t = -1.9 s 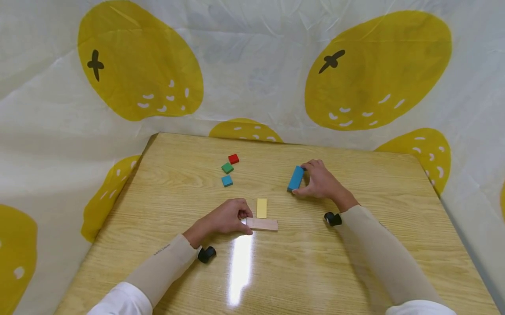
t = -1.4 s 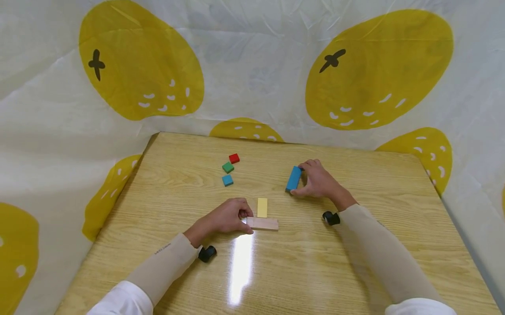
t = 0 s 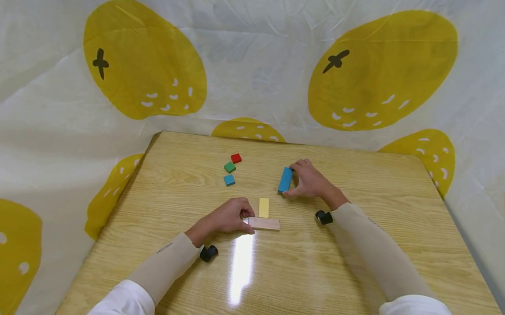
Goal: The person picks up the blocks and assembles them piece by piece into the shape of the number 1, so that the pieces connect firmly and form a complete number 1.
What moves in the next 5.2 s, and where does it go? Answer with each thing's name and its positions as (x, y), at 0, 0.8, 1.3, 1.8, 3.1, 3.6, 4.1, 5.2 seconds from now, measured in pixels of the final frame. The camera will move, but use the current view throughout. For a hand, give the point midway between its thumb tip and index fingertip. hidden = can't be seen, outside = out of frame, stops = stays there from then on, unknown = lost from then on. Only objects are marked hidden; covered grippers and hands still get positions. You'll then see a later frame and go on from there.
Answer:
long blue block: (285, 180) (279, 180) (276, 180) (273, 181) (265, 181) stops

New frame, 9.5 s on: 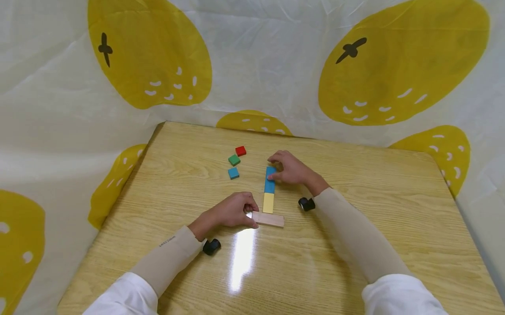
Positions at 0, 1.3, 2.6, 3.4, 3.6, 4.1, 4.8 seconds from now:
small blue square block: (234, 173) (234, 173) (236, 170) (246, 163) (248, 161) (254, 156) (263, 153)
right hand: (273, 170) (239, 172) (242, 173) (248, 165) (251, 163) (257, 158) (266, 154)

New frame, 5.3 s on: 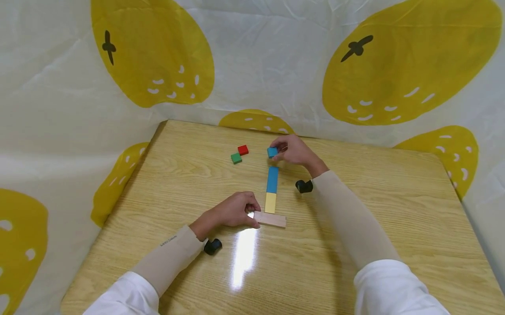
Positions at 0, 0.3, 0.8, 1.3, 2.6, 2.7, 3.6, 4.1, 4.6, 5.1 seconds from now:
small blue square block: (272, 152) (275, 152) (276, 153) (277, 155) (277, 159) stops
right hand: (276, 153) (278, 153) (280, 154) (282, 156) (282, 161) stops

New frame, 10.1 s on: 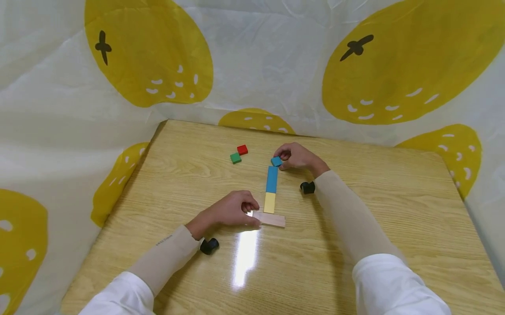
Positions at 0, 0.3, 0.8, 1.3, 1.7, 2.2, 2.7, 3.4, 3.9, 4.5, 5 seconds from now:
small green square block: (235, 157) (235, 157) (235, 157) (235, 157) (235, 157) (236, 157) (236, 157) (238, 157) (245, 156) (252, 156) (256, 157)
left hand: (264, 219) (263, 212) (252, 193) (242, 177) (235, 163) (240, 160) (239, 159) (243, 160) (248, 160) (257, 159) (260, 160)

